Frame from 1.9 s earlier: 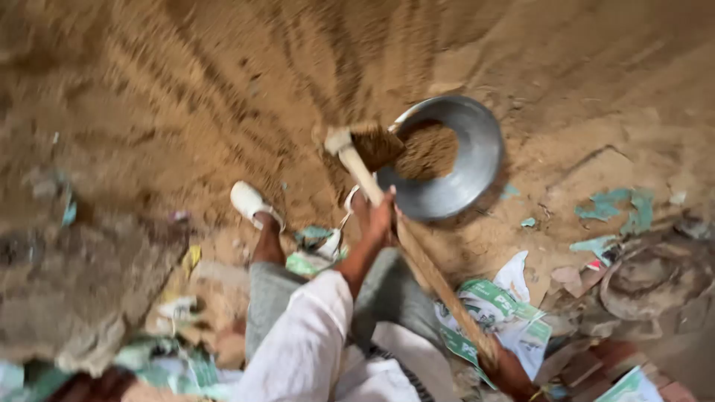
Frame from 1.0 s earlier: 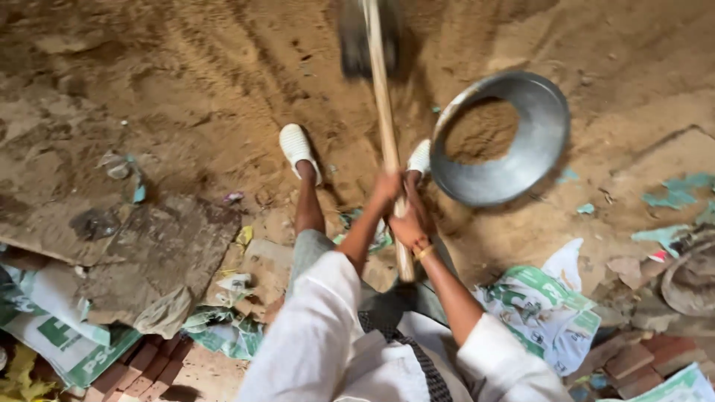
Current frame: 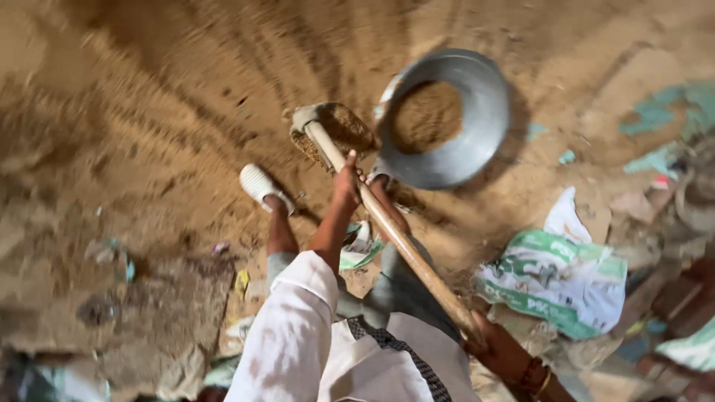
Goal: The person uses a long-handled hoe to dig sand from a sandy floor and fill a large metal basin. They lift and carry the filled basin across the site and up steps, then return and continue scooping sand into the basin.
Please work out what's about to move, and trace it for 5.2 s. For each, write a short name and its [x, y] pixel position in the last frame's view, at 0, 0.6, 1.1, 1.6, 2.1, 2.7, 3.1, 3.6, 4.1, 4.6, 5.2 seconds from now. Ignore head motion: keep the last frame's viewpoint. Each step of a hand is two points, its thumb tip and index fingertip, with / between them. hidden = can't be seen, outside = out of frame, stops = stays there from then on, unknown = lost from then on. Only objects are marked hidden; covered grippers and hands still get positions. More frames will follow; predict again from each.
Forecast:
long-handled hoe: [357, 188] [366, 139] [255, 124] [236, 117] [236, 117] [236, 117] [236, 117] [236, 117] [236, 117] hidden hidden
metal basin with sand: [442, 118] [442, 118] [442, 118] [442, 118] [429, 105] [438, 99] [437, 111] [457, 204] [512, 229] [561, 276] [490, 401]
left hand: [356, 155]/[362, 168] [381, 133]/[383, 143] [259, 176]/[249, 177] [333, 129]/[324, 115] [361, 107]/[351, 120] [367, 96]/[361, 106] [378, 97]/[362, 105] [355, 146]/[361, 143] [436, 94]/[441, 92] [624, 102]/[614, 114] [628, 388]/[598, 357]
right hand: [461, 342]/[461, 320] [482, 285]/[476, 264] [321, 209]/[317, 205] [467, 156]/[465, 154] [482, 128]/[503, 114] [490, 107]/[504, 96] [500, 108]/[501, 102] [574, 180]/[556, 168] [668, 244]/[678, 213] [651, 361]/[674, 342] outside

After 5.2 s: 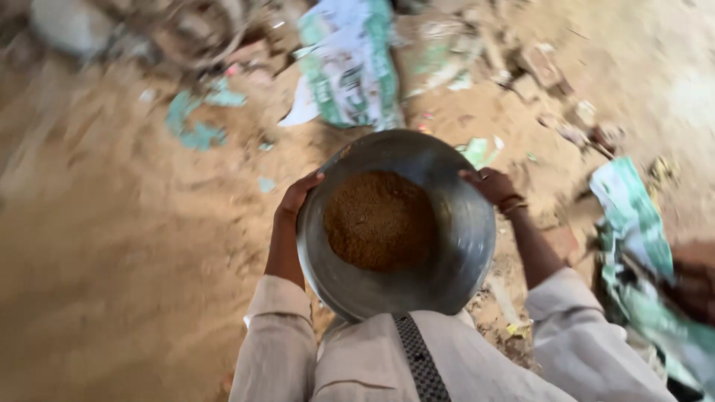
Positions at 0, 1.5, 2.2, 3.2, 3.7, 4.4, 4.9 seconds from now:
metal basin with sand: [395, 227] [603, 9] outside outside outside outside outside
left hand: [320, 173]/[327, 167] outside outside outside outside outside outside
right hand: [464, 175]/[471, 180] [682, 12]/[674, 43] outside outside outside outside outside

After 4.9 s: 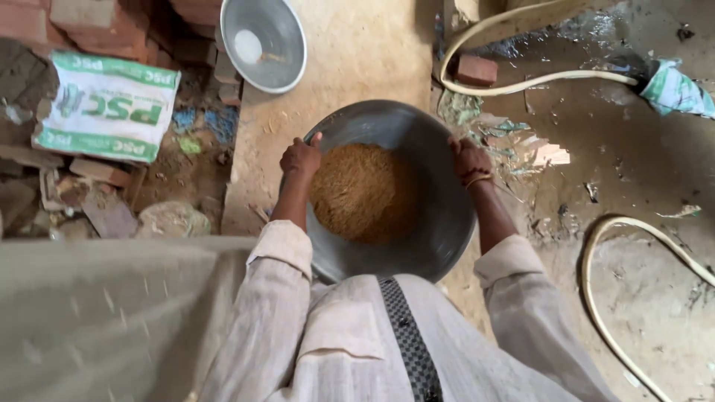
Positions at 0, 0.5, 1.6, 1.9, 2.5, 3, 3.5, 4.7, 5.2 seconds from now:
metal basin with sand: [378, 193] [385, 76] outside outside outside outside outside outside outside
left hand: [319, 134]/[300, 145] [325, 14]/[306, 31] outside outside outside outside outside outside outside
right hand: [451, 137]/[459, 148] [462, 18]/[470, 32] outside outside outside outside outside outside outside

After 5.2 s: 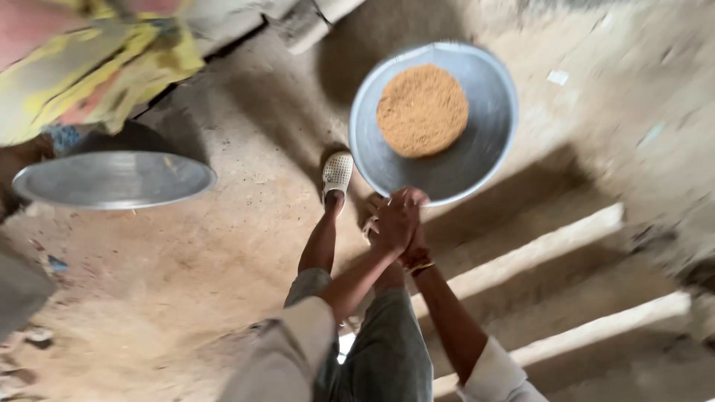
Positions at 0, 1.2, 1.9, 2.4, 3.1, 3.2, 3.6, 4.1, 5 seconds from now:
empty metal basin: [114, 174] [114, 174] [132, 185] [157, 178] [106, 390] outside outside outside outside
left hand: [406, 191]/[402, 180] outside outside/[40, 384] [92, 393]/[112, 364] outside outside outside outside outside
right hand: [425, 186]/[410, 183] outside [43, 202]/[47, 177] [86, 209]/[98, 200] outside outside outside outside outside

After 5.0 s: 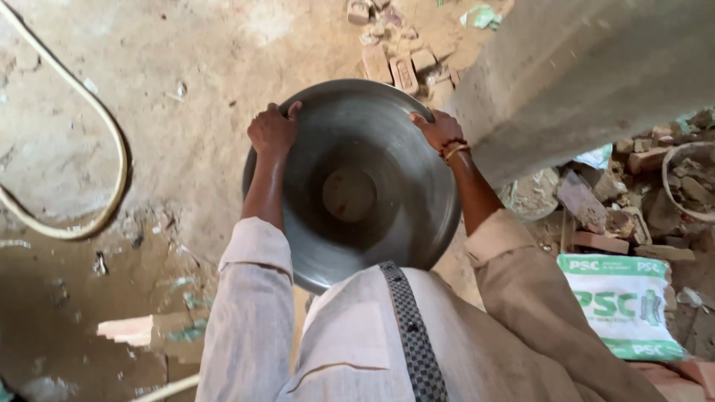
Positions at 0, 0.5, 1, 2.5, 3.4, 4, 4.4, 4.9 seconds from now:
empty metal basin: [351, 188] [331, 138] [313, 72] outside outside outside outside outside
left hand: [299, 103]/[276, 118] [280, 48]/[264, 65] outside outside outside outside outside outside
right hand: [410, 115]/[429, 117] [385, 65]/[404, 80] outside/[380, 14] outside outside outside outside outside

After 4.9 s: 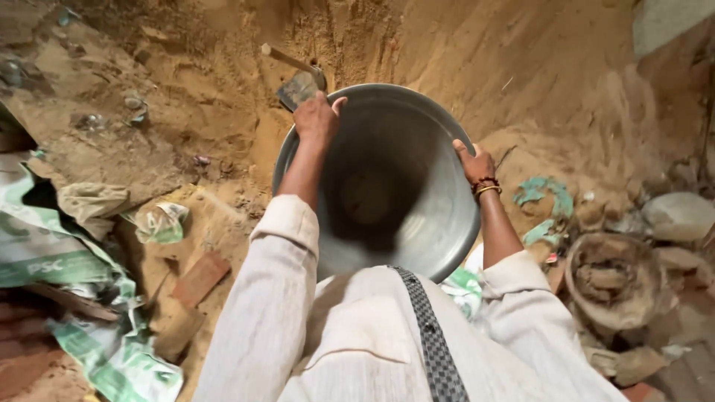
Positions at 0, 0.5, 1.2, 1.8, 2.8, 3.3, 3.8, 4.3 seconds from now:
long-handled hoe: [296, 69] [296, 69] [296, 69] [296, 69] [296, 69] [296, 69] [296, 69] [290, 97]
empty metal basin: [377, 184] [405, 162] [389, 198] [404, 165] [440, 150] stops
left hand: [345, 97]/[321, 103] [382, 62]/[368, 68] [338, 137]/[329, 149] [355, 140]/[348, 153] [373, 153]/[353, 163] [351, 129]/[339, 140] [374, 32]/[396, 51] [286, 54]/[274, 50]
right hand: [455, 141]/[476, 142] [476, 144]/[484, 147] [456, 143]/[456, 144] [466, 103]/[467, 96] [464, 142]/[463, 140] [426, 127]/[427, 129] [389, 61]/[387, 27] [435, 106]/[446, 113]

